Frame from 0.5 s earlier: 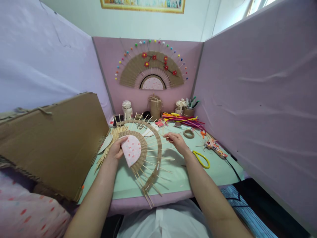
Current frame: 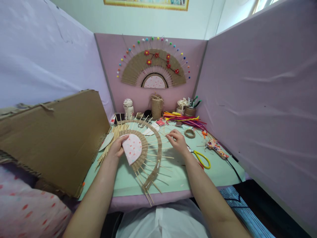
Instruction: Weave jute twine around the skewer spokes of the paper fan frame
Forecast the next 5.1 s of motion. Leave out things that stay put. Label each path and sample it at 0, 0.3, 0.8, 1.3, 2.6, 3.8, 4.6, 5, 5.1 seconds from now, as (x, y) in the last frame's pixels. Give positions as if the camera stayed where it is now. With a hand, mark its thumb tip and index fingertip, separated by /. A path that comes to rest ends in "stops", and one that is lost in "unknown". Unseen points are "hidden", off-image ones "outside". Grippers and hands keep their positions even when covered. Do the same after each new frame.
paper fan frame with skewer spokes: (142, 149) (141, 147) (140, 145) (139, 143) (138, 140) (133, 148) (140, 141) stops
loose jute twine: (168, 137) (171, 135) (170, 137) (167, 137) (170, 138) (160, 143) (163, 143) (163, 145) (163, 146)
left hand: (129, 136)/(130, 134) (128, 136)/(128, 133) (126, 135)/(127, 132) (125, 134)/(125, 130) (123, 134)/(124, 131) (124, 134)/(130, 131) (127, 134)/(129, 131) (126, 134)/(126, 131) (126, 134)/(125, 132)
right hand: (167, 135)/(166, 137) (173, 132)/(169, 132) (173, 131)/(167, 135) (172, 132)/(163, 136) (173, 133)/(169, 135) (165, 139)/(159, 141) (160, 143)/(158, 137) (162, 145)/(159, 144) (164, 147)/(160, 145)

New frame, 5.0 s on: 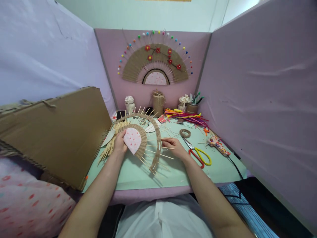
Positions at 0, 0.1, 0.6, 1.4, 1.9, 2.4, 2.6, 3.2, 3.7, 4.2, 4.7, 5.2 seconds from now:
paper fan frame with skewer spokes: (141, 138) (140, 137) (139, 137) (149, 130) (150, 133) (156, 132) (155, 132) (158, 133) (150, 127) (147, 126) (141, 123) (139, 123)
loose jute twine: (163, 142) (164, 143) (168, 143) (169, 143) (168, 144) (170, 143) (169, 143) (169, 144) (170, 145) (167, 145) (168, 147) (169, 148)
left hand: (126, 131)/(126, 128) (127, 130)/(126, 129) (126, 131)/(122, 130) (134, 124)/(135, 122) (136, 128)/(137, 127) (147, 132)/(150, 129) (147, 133)/(150, 129) (149, 134)/(152, 130) (143, 130)/(146, 126) (140, 129)/(142, 124) (137, 128)/(138, 124) (136, 128)/(136, 124)
right hand: (162, 142)/(159, 141) (165, 143)/(160, 141) (174, 145)/(167, 143) (171, 146)/(173, 150) (172, 143)/(169, 138) (171, 144)/(167, 140) (174, 139)/(171, 138) (170, 119)/(169, 120) (223, 137)/(229, 144) (170, 143)/(168, 135) (170, 149)/(166, 146) (174, 148)/(170, 143)

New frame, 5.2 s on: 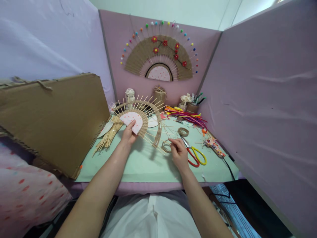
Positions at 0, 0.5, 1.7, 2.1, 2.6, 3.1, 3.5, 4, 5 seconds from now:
paper fan frame with skewer spokes: (139, 117) (137, 117) (136, 115) (137, 115) (142, 119) (143, 129) (143, 129) (142, 128) (146, 121)
loose jute twine: (167, 145) (167, 145) (166, 147) (166, 147) (167, 146) (167, 147) (167, 147) (168, 146) (175, 147)
left hand: (136, 121)/(136, 117) (134, 120)/(134, 117) (134, 119)/(131, 115) (135, 120)/(132, 116) (159, 137)/(158, 130) (164, 147)/(162, 145) (164, 148)/(163, 146) (160, 142)/(161, 143) (165, 140)/(166, 133)
right hand: (172, 145)/(168, 140) (170, 146)/(167, 142) (166, 148)/(164, 148) (166, 148)/(165, 148) (166, 146)/(166, 148) (165, 147)/(165, 150) (166, 147)/(168, 151) (166, 146)/(167, 149) (174, 151)/(173, 152)

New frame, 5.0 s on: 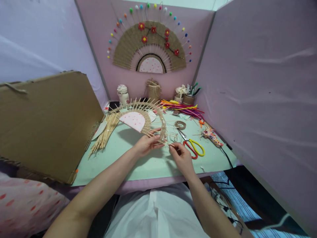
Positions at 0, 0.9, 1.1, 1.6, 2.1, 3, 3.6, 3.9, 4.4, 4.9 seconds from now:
paper fan frame with skewer spokes: (139, 118) (123, 107) (124, 109) (138, 118) (134, 120) (149, 125) (149, 126) (149, 125) (145, 120) (147, 122)
left hand: (160, 136)/(162, 129) (158, 133)/(159, 125) (161, 134)/(161, 125) (158, 135)/(160, 126) (158, 135)/(157, 127) (161, 143)/(164, 135) (161, 143)/(164, 136) (159, 145)/(163, 138) (155, 144)/(159, 137) (154, 146)/(160, 138)
right hand: (170, 146)/(169, 147) (172, 144)/(169, 141) (166, 147)/(162, 144) (170, 143)/(168, 145) (172, 142)/(171, 144) (169, 144)/(168, 147) (170, 144)/(170, 146) (171, 144)/(170, 145) (172, 144)/(171, 144) (173, 139)/(173, 142)

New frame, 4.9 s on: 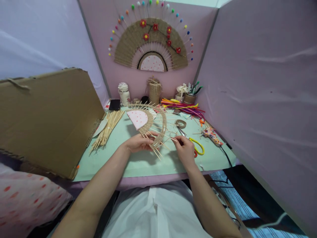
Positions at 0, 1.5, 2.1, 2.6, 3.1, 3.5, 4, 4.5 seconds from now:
paper fan frame with skewer spokes: (147, 120) (137, 129) (139, 133) (140, 132) (141, 131) (136, 128) (129, 117) (113, 111)
loose jute twine: (172, 138) (157, 140) (162, 142) (167, 139) (159, 135) (156, 136) (167, 142) (181, 123)
left hand: (153, 143)/(159, 136) (146, 150)/(150, 137) (147, 156)/(154, 148) (147, 155)/(155, 148) (145, 152)/(142, 136) (132, 142)/(135, 131) (122, 125)/(126, 122) (86, 111)/(87, 110)
right hand: (173, 137)/(173, 141) (152, 133)/(151, 133) (163, 137)/(162, 136) (169, 126)/(169, 128) (159, 123)/(159, 126) (154, 118)/(156, 121) (159, 98)/(159, 102) (184, 84)/(183, 88)

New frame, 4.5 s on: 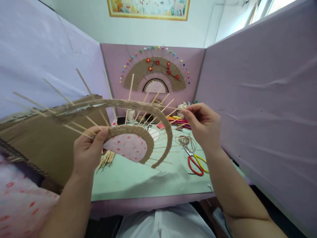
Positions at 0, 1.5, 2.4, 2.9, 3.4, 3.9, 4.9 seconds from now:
paper fan frame with skewer spokes: (126, 131) (134, 167) (142, 163) (143, 161) stops
loose jute twine: (184, 141) (182, 161) (177, 162) (168, 143) (173, 149) (171, 141) (168, 145)
left hand: (106, 131)/(106, 130) (130, 138)/(129, 137) (133, 138)/(133, 139) (133, 138)/(133, 139) (133, 138)/(132, 139) (134, 138)/(133, 139) (132, 137)/(131, 138)
right hand: (184, 111)/(184, 113) (187, 137)/(187, 138) (158, 148)/(156, 137) (164, 139)/(162, 139) (169, 135)/(168, 139) (169, 135)/(168, 138) (170, 133)/(163, 144)

